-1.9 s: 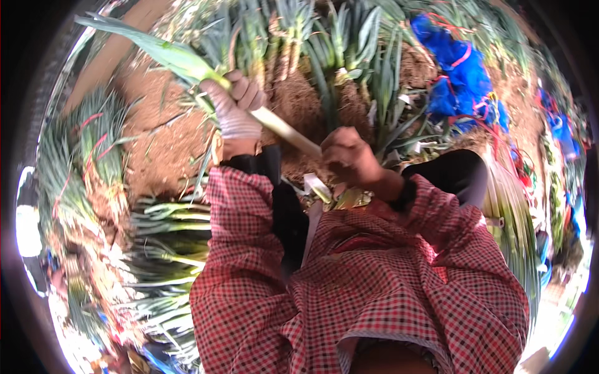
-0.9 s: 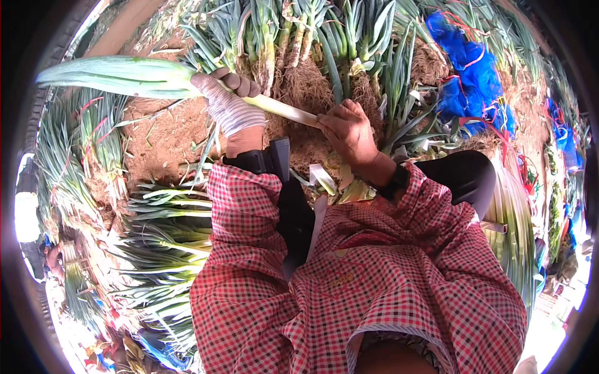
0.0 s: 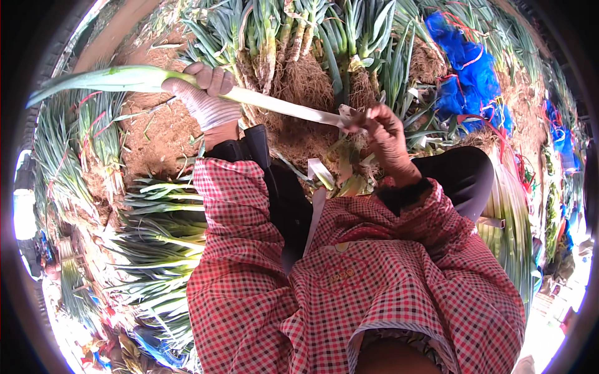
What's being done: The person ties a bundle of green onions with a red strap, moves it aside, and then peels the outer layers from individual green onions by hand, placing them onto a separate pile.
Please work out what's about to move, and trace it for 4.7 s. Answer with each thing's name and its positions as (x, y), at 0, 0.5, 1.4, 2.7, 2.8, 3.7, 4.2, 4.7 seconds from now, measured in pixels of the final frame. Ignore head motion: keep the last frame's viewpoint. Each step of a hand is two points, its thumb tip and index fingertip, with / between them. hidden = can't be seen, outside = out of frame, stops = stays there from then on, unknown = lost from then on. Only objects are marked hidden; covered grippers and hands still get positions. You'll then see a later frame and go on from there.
long slender green onion: (206, 86) (206, 89) (223, 110) (194, 92) (195, 87) (221, 76) (205, 78) (205, 81)
left hand: (160, 89)/(197, 69) (152, 90)/(188, 77) (165, 94)/(187, 92) (139, 110)/(168, 83) (141, 105)/(172, 77) (198, 64)/(230, 57) (177, 79)/(206, 60) (167, 81)/(201, 59)
right hand: (370, 122)/(369, 118) (397, 118)/(399, 113) (392, 159)/(390, 153) (397, 107)/(384, 86) (388, 104)/(365, 81) (330, 140)/(332, 135) (331, 137)/(333, 132) (331, 137)/(334, 146)

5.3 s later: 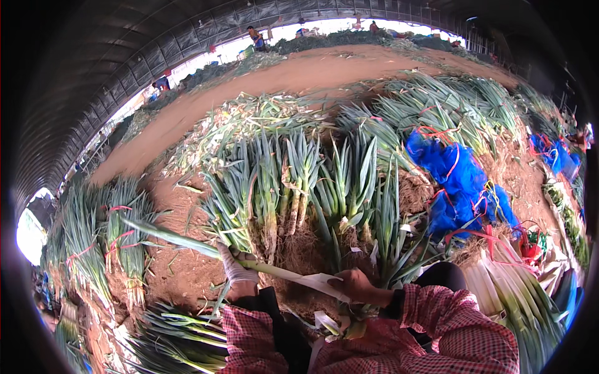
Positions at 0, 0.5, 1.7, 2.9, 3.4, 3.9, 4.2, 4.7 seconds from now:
long slender green onion: (239, 261) (242, 251) (233, 268) (214, 261) (224, 267) (210, 271) (223, 254) (228, 260)
left hand: (216, 242)/(231, 250) (226, 237)/(243, 240) (197, 248)/(209, 262) (187, 259)/(192, 229) (203, 247)/(210, 256) (192, 259)/(199, 258) (195, 245)/(208, 248) (199, 243)/(208, 257)
right hand: (331, 282)/(332, 278) (335, 292)/(332, 288) (334, 286)/(330, 279) (344, 261)/(348, 261) (336, 278)/(339, 281) (363, 327)/(361, 332) (343, 293)/(337, 288) (335, 254)/(330, 240)

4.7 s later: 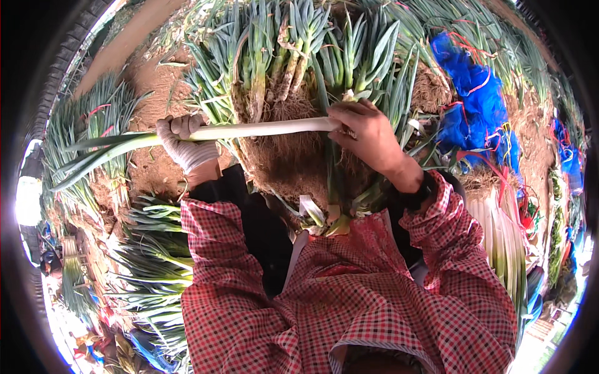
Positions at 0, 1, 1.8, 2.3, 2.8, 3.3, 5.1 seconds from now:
long slender green onion: (192, 134) (185, 138) (183, 139) (189, 135) (189, 131) (198, 129) (264, 101)
left hand: (159, 117)/(171, 133) (154, 124)/(168, 141) (145, 128)/(163, 146) (173, 121)/(187, 127) (162, 123)/(177, 132) (173, 123)/(187, 118) (250, 94)/(242, 84)
right hand: (337, 131)/(333, 110) (323, 143)/(322, 128) (325, 146)/(326, 142) (339, 134)/(336, 134) (330, 145)/(329, 155) (324, 148)/(325, 138) (336, 161)/(344, 152)

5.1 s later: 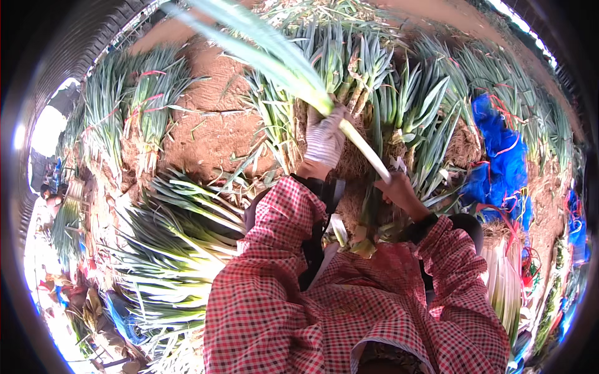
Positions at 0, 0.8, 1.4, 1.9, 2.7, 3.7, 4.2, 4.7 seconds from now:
long slender green onion: (335, 116) (577, 226) (555, 317) (539, 349) (531, 356) (504, 310) (504, 324) (504, 325)
red strap: (513, 234) (513, 234) (513, 234) (489, 244) (494, 186) stops
left hand: (333, 105)/(328, 95) (402, 138)/(405, 131) (489, 222)/(503, 209) (505, 267)/(506, 265) (512, 173)/(523, 161) (508, 253)/(510, 251) (504, 253)/(505, 249) (499, 256)/(500, 250)
right hand: (377, 186)/(384, 181) (586, 218)/(582, 190) unknown

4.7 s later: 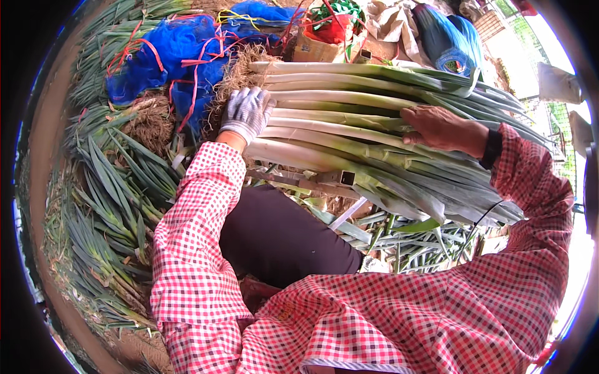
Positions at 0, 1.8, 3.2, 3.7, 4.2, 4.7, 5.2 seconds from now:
thick leafy green onion: hidden (153, 213) (133, 259) (141, 288) (160, 321) (150, 305) (156, 348)
outer green onion leaf: hidden hidden hidden (105, 344) (150, 348) (141, 339) (164, 340)
left hand: (272, 102)/(264, 99) (152, 338)/(149, 331) (124, 344)/(113, 325) (148, 367)/(122, 350) outside/(136, 358) (142, 361)/(134, 353) outside
right hand: (404, 138)/(414, 122) (148, 214)/(145, 203) (147, 323)/(122, 328) (120, 335)/(127, 324) (172, 361)/(163, 353) (148, 347)/(138, 332) (173, 353)/(164, 331)

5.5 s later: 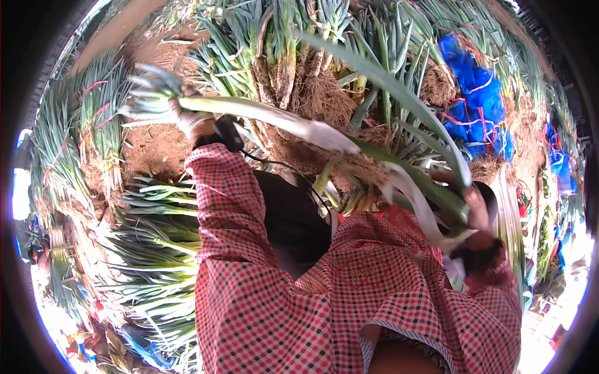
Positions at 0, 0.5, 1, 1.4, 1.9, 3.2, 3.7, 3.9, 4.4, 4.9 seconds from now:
thick leafy green onion: (211, 104) (251, 65) (306, 63) (297, 79) (268, 63) (239, 78) (259, 64) (259, 68) (235, 68) (275, 32)
outer green onion leaf: (459, 178) (381, 147) hidden hidden hidden hidden hidden hidden hidden hidden
left hand: (166, 98)/(178, 88) (202, 69)/(215, 46) (254, 45)/(260, 23) (235, 65)/(263, 27) (227, 39)/(240, 34) (193, 77)/(205, 68) (199, 56)/(236, 28) (212, 51)/(241, 43) (191, 66)/(211, 59) (209, 41)/(230, 42)
right hand: (471, 191)/(440, 172) (382, 125)/(393, 106) (315, 71)/(318, 50) (310, 87)/(312, 71) (327, 120)/(334, 115) (339, 144)/(327, 113) (315, 131)/(329, 123) (328, 121)/(343, 109) (362, 112)/(360, 101) (425, 122)/(417, 111)

